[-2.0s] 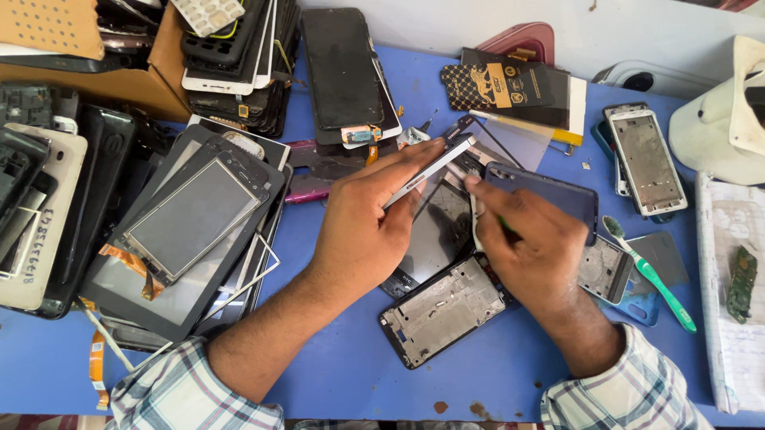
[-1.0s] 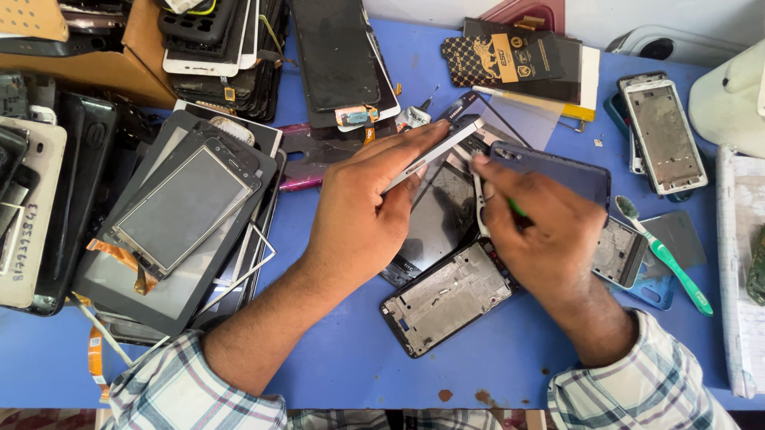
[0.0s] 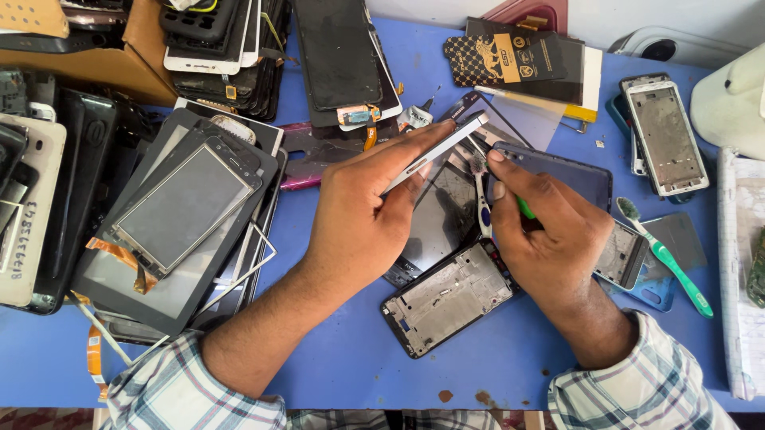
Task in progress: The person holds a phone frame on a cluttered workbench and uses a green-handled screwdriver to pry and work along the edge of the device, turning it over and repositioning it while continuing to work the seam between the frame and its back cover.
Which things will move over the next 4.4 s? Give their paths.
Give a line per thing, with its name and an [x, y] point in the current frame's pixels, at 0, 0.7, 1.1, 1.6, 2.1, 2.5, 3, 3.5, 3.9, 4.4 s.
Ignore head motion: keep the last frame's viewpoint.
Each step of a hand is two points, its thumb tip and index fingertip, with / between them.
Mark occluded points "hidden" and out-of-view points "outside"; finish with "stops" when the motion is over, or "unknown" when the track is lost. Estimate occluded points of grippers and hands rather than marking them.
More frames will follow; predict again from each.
silver-edged phone frame: [434, 152] [453, 154] [454, 152] [462, 153] [457, 145] [422, 134] [434, 153] [458, 199] [465, 216] [465, 226]
green and black screwdriver: [525, 207] [532, 207] [523, 208] [531, 206] [527, 205] [555, 180] [636, 133] [593, 162] [569, 178] [568, 178]
left hand: [424, 171]/[447, 122] [418, 182]/[455, 122] [421, 183]/[449, 133] [423, 184]/[450, 138] [429, 179]/[446, 129] [417, 151]/[422, 126] [399, 135]/[442, 141] [376, 137]/[465, 139] [369, 139]/[472, 151] [372, 132]/[471, 155]
right hand: [503, 182]/[500, 153] [508, 179]/[506, 153] [501, 181]/[495, 156] [507, 177]/[501, 150] [505, 181]/[501, 156] [539, 166]/[547, 136] [559, 166]/[620, 119] [574, 165]/[562, 151] [562, 180]/[544, 178] [562, 195]/[544, 173]

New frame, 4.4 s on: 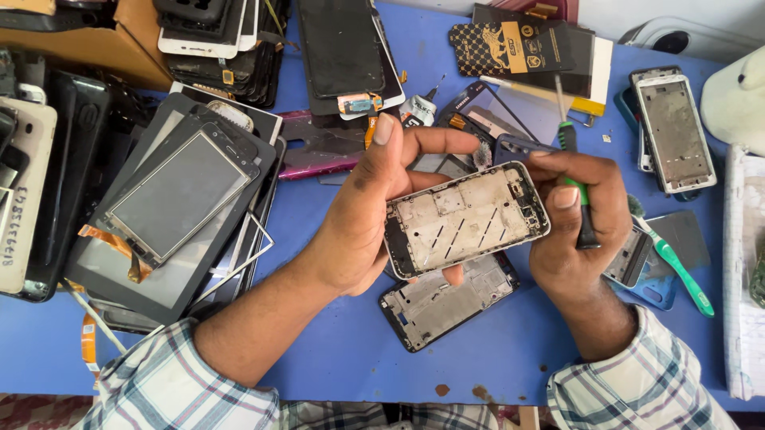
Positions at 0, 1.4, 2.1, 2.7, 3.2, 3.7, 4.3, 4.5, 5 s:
silver-edged phone frame: [466, 220] [465, 230] [468, 225] [473, 206] [483, 190] [467, 136] [458, 180] [458, 178] [455, 174]
green and black screwdriver: [573, 173] [551, 187] [552, 193] [562, 181] [571, 165] [552, 163] [541, 165] [543, 168] [606, 163]
left hand: [372, 121]/[474, 148] [354, 229]/[488, 169] [387, 241]/[481, 174] [381, 168]/[460, 160] [419, 143]/[449, 167] [447, 169]/[421, 83] [457, 188]/[478, 125] [461, 204]/[474, 136] [438, 191]/[465, 151]
right hand: [566, 191]/[549, 167] [551, 205]/[534, 179] [549, 202]/[522, 180] [554, 190]/[531, 167] [555, 164]/[538, 143] [532, 160]/[520, 135] [498, 179]/[505, 146] [495, 175]/[504, 162] [588, 146]/[572, 121]

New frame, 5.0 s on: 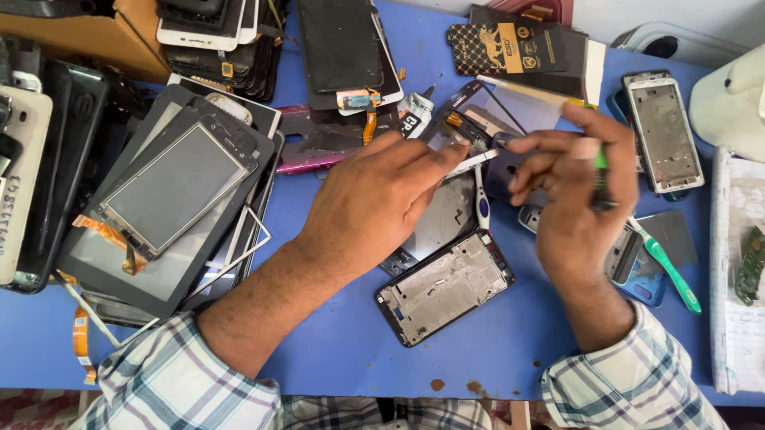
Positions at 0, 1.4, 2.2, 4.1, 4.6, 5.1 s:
silver-edged phone frame: [452, 171] [463, 181] [465, 184] [499, 169] [460, 190] [459, 189]
green and black screwdriver: [599, 161] [540, 183] [520, 184] [548, 167] [521, 181] [517, 183]
left hand: [435, 188]/[462, 148] [440, 202]/[472, 156] [442, 207]/[475, 156] [471, 180]/[508, 144] [444, 202]/[486, 159] [447, 202]/[486, 156]
right hand: [582, 145]/[567, 120] [530, 178]/[598, 152] [513, 182]/[557, 165] [534, 177]/[565, 158] [535, 178]/[567, 161] [513, 185]/[557, 166]

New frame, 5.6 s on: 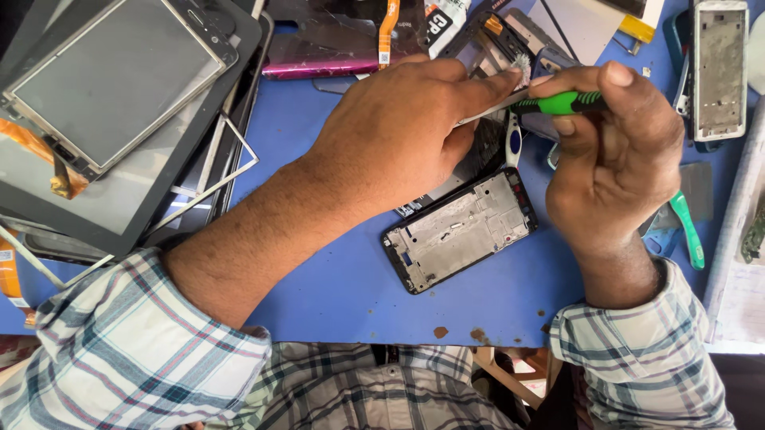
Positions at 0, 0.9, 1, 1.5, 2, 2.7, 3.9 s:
green and black screwdriver: [555, 104] [546, 92] [551, 91] [547, 106] [541, 109] [542, 111] [632, 94]
left hand: [462, 134]/[521, 74] [463, 132]/[512, 74] [463, 134]/[511, 76] [462, 142]/[507, 83] [464, 145]/[504, 88] [464, 142]/[509, 81] [468, 118]/[513, 58]
right hand: [567, 109]/[616, 84] [549, 86]/[589, 49] [562, 86]/[598, 49] [522, 114]/[587, 76] [533, 116]/[576, 89] [567, 100]/[577, 82] [653, 98]/outside

